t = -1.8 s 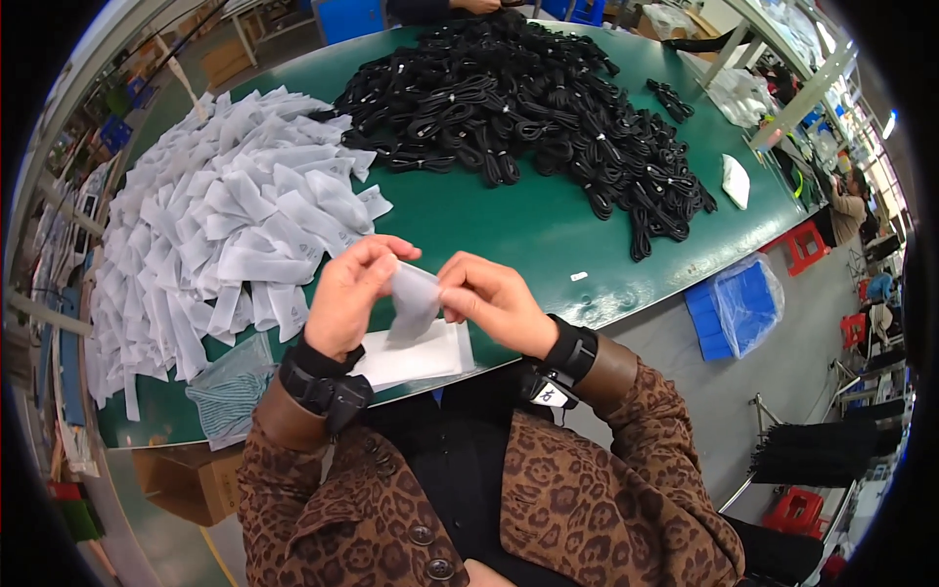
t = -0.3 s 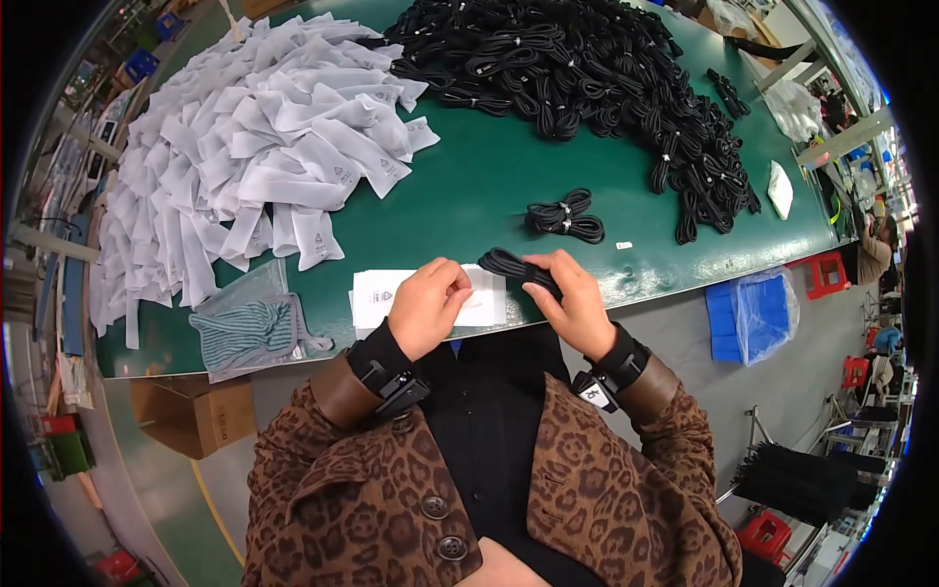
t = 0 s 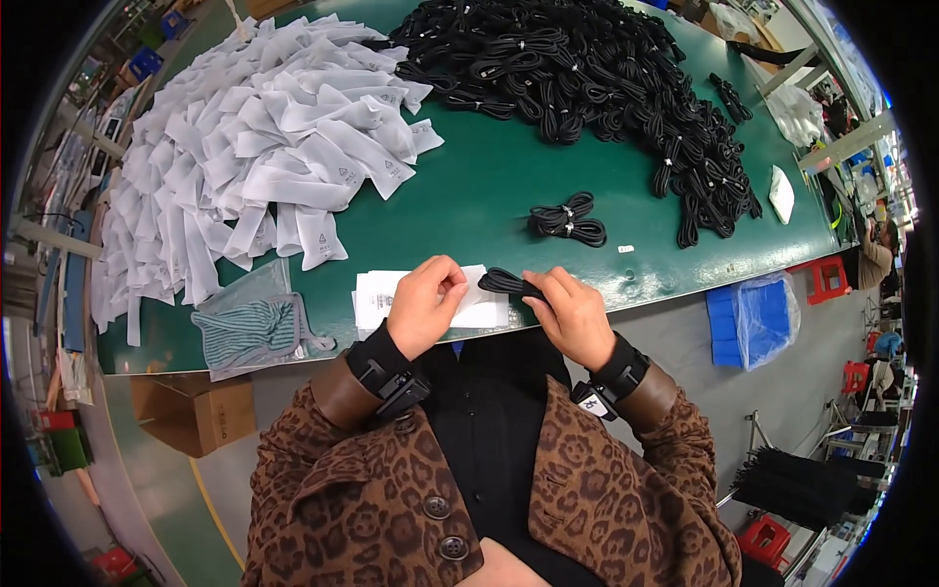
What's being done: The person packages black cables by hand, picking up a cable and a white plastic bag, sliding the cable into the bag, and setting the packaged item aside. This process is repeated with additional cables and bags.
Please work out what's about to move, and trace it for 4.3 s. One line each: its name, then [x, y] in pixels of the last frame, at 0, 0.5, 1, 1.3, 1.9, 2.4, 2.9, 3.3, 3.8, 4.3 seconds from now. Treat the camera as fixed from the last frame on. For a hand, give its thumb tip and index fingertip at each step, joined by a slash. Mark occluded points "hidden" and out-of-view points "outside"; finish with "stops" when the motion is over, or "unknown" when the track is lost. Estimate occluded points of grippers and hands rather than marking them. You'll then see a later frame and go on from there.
coiled black cable: [514, 285] [510, 305] [512, 289] [501, 261] hidden hidden hidden hidden hidden hidden
white plastic bag: [469, 296] [435, 288] [467, 289] [463, 268] [415, 179] [327, 121] stops
coiled black cable: [563, 210] [563, 210] [563, 210] [563, 210] [562, 194] [562, 184] [519, 266] [510, 287] [504, 299] [489, 305]
white plastic bag: hidden hidden hidden hidden hidden [430, 294] [434, 298] [421, 298] [413, 279] [411, 279]
left hand: [462, 287]/[456, 284] [477, 301]/[477, 297] [474, 277]/[469, 272] [472, 246]/[467, 250] [346, 132]/[361, 126] [472, 312]/[471, 299] [470, 296]/[463, 294] [467, 300]/[462, 297] [454, 286]/[453, 286] [466, 298]/[461, 297]
right hand: [529, 300]/[527, 274] [517, 311]/[520, 301] [505, 298]/[505, 272] [504, 285]/[509, 251] [548, 217]/[550, 200] [573, 204]/[572, 190] [546, 283]/[532, 258] [536, 297]/[522, 277] [526, 302]/[513, 284] [524, 314]/[503, 295]

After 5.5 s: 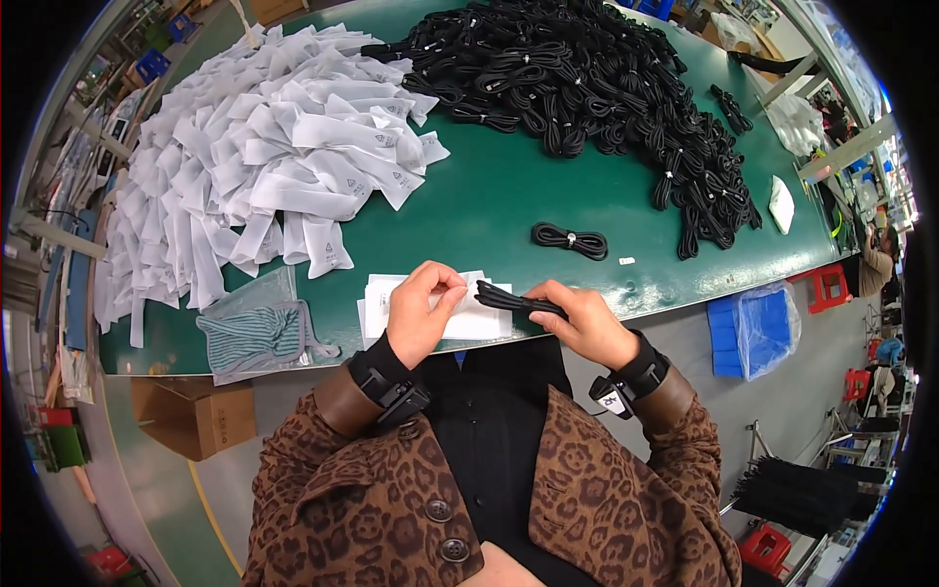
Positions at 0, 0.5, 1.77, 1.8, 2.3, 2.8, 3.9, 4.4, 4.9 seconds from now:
coiled black cable: [515, 302] [516, 306] [480, 268] [480, 268] [471, 278] [466, 268] hidden hidden hidden
white plastic bag: [433, 301] [429, 288] [456, 310] [455, 310] [453, 319] [456, 330] [316, 122] [342, 136] [342, 136]
coiled black cable: [569, 241] [569, 241] [569, 241] [569, 241] [569, 241] [569, 241] [569, 241] [560, 251] [545, 271]
left hand: [459, 291]/[456, 287] [477, 309]/[473, 303] [454, 228]/[473, 234] [456, 229]/[474, 235] [458, 240]/[471, 251] [450, 239]/[462, 250] [304, 138]/[313, 130] [471, 321]/[468, 311] [473, 305]/[466, 302]
right hand: [534, 316]/[533, 293] [522, 315]/[519, 305] [476, 297]/[481, 269] [477, 296]/[481, 271] [486, 296]/[487, 289] [473, 297]/[472, 283] [564, 221]/[573, 203] [558, 264]/[569, 244] [541, 288]/[554, 264]

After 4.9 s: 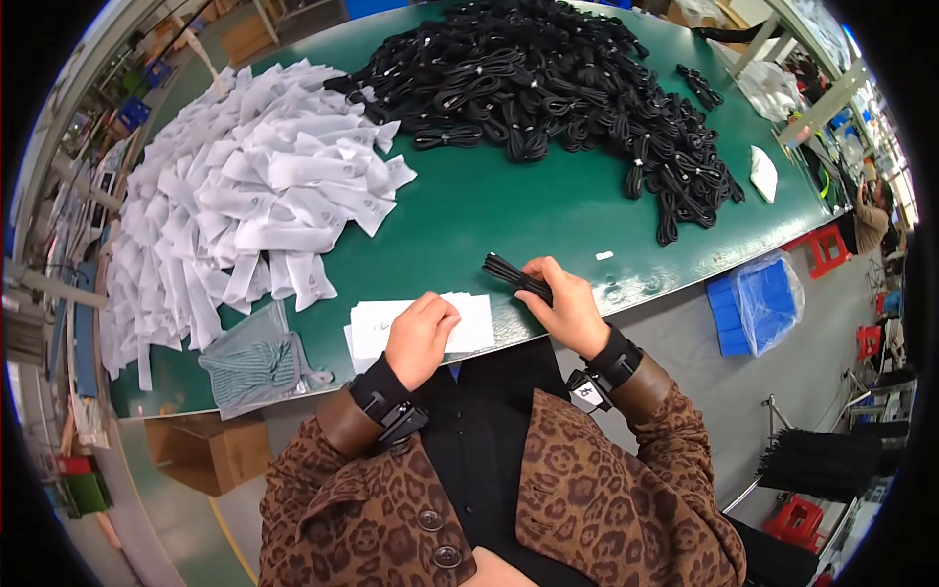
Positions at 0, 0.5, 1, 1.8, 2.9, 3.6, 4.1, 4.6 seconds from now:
coiled black cable: [518, 279] [499, 319] [492, 306] hidden hidden hidden hidden hidden
white plastic bag: [421, 323] [420, 322] [433, 318] [396, 223] [458, 241] [403, 237] [272, 194] [272, 194]
coiled black cable: [668, 220] [668, 220] [668, 220] [673, 203] [494, 208] [559, 185] [537, 243] [513, 261]
left hand: [456, 320]/[449, 318] [452, 318]/[448, 315] [456, 311]/[451, 306] [373, 200]/[389, 197] [431, 226]/[434, 213] [404, 233]/[386, 187] [287, 353]/[273, 339] [283, 350]/[270, 335]
right hand: [520, 295]/[530, 270] [517, 325]/[515, 307] [493, 317]/[483, 294] [654, 205]/[668, 197] [473, 237]/[469, 223] [535, 197]/[533, 196] [533, 259]/[526, 242] [519, 277]/[513, 233]

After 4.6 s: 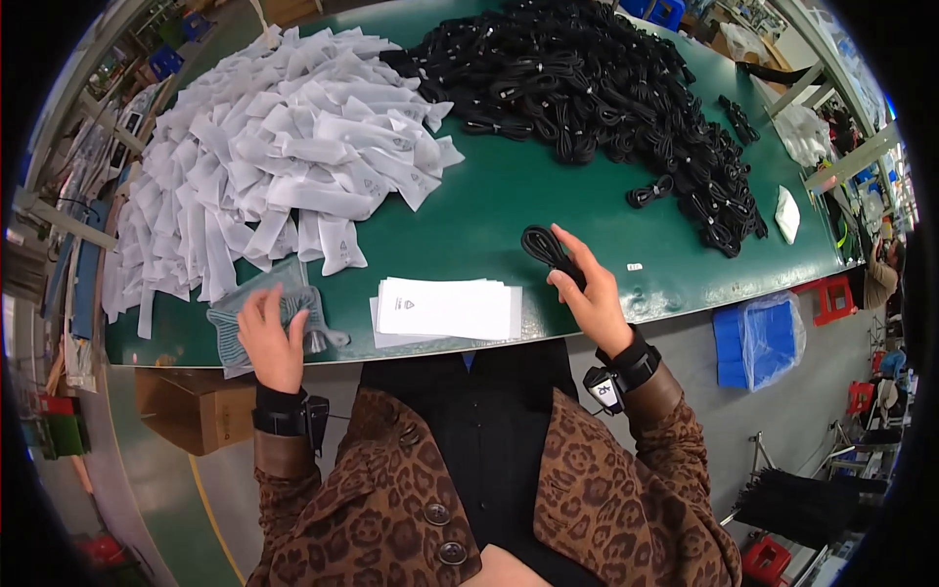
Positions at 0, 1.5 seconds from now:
coiled black cable: [555, 258] [533, 321]
left hand: [300, 314]/[289, 296] [491, 313]/[490, 308]
right hand: [554, 276]/[555, 232] [530, 334]/[517, 300]

